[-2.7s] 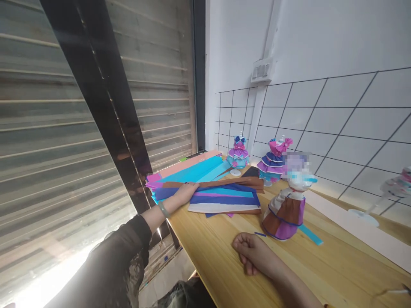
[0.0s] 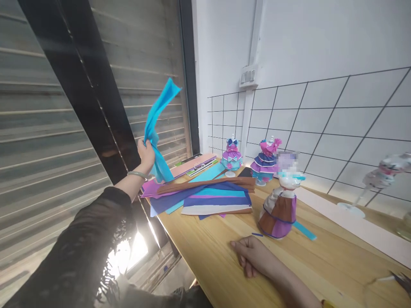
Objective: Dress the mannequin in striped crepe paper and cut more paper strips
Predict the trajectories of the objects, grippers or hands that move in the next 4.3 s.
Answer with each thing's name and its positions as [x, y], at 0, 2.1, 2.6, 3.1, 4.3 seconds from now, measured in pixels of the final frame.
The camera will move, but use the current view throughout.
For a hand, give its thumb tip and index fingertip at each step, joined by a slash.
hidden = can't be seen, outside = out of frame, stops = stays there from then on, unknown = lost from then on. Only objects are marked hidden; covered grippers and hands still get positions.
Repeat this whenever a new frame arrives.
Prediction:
large turquoise crepe paper sheet: [152, 130] hidden hidden [261, 278] [281, 294]
mannequin in brown, white and purple dress: [281, 205] [281, 205] [281, 205] [281, 205] [281, 184]
striped crepe paper sheet: [217, 202] [216, 200] [219, 192] [218, 183] [217, 184]
left hand: [147, 141]/[148, 140] [208, 215]/[212, 199] [212, 199]/[213, 193] [213, 197]/[213, 184] [289, 178]/[286, 170]

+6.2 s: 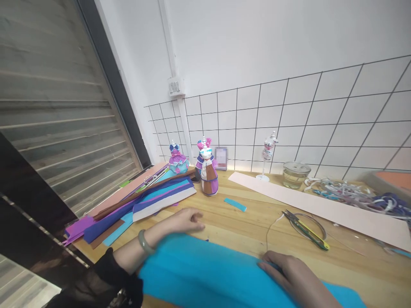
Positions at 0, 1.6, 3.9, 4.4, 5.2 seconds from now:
large turquoise crepe paper sheet: [225, 274] [226, 259] [223, 263] [233, 246] [233, 235]
left hand: [204, 226]/[203, 215] [226, 243]/[216, 233] [212, 264]/[205, 250] [203, 231]/[208, 226] [206, 218]/[208, 213]
right hand: [260, 261]/[264, 276] [264, 260]/[258, 240] unknown

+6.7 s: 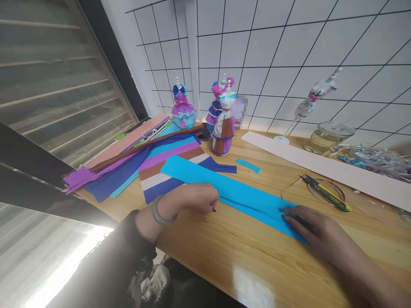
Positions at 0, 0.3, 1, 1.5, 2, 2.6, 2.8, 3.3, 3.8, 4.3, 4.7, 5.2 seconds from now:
tiny navy paper scrap: [213, 209] [214, 209] [215, 208] [237, 210] [260, 228] [264, 221] [266, 219] [263, 216] [262, 223] hidden hidden hidden
left hand: [210, 208]/[206, 211] [209, 205]/[209, 212] [212, 207]/[212, 214] [239, 209]/[239, 210] [269, 231]/[265, 229] [264, 223]/[265, 224] [266, 226]/[267, 226] [265, 220]/[263, 227] [270, 230]/[264, 239] [255, 213]/[261, 214] [250, 205]/[257, 206] [249, 205]/[256, 206]
right hand: [287, 220]/[281, 215] [287, 221]/[281, 216] [287, 222]/[280, 216] [282, 221]/[277, 204] [267, 239]/[261, 228] [279, 234]/[268, 226] [279, 232]/[268, 225] [274, 235]/[261, 219] [272, 234]/[259, 222] [282, 217]/[290, 225] [291, 213]/[277, 206] [286, 222]/[287, 225]

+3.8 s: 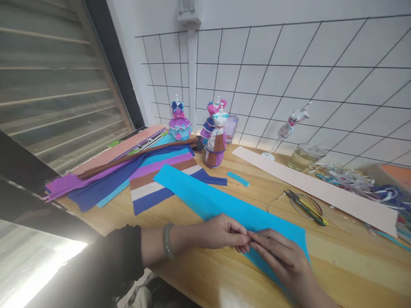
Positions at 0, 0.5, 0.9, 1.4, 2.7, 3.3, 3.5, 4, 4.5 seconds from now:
large turquoise crepe paper sheet: [230, 210] [230, 210] [230, 210] [230, 210] [239, 213] [246, 212] [245, 208] stops
left hand: [254, 241]/[250, 251] [243, 225]/[248, 227] [238, 218]/[244, 219] [237, 217]/[243, 219] [234, 221]/[233, 211] [235, 237]/[232, 220] [234, 235]/[230, 221] [234, 237]/[229, 221] [225, 217]/[225, 219]
right hand: [257, 247]/[246, 234] [267, 230]/[274, 237] [275, 226]/[262, 219] [270, 235]/[272, 238] [287, 216]/[285, 217] [296, 216]/[294, 205] [268, 237]/[263, 221] [266, 241]/[249, 230] [253, 246]/[248, 226]

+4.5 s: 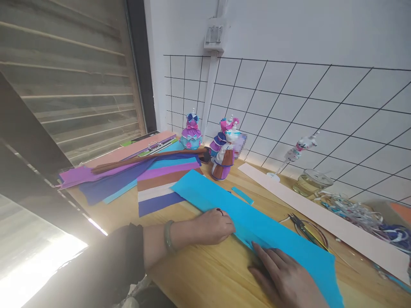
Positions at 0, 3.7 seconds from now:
left hand: [228, 232]/[227, 235] [193, 186]/[192, 184]

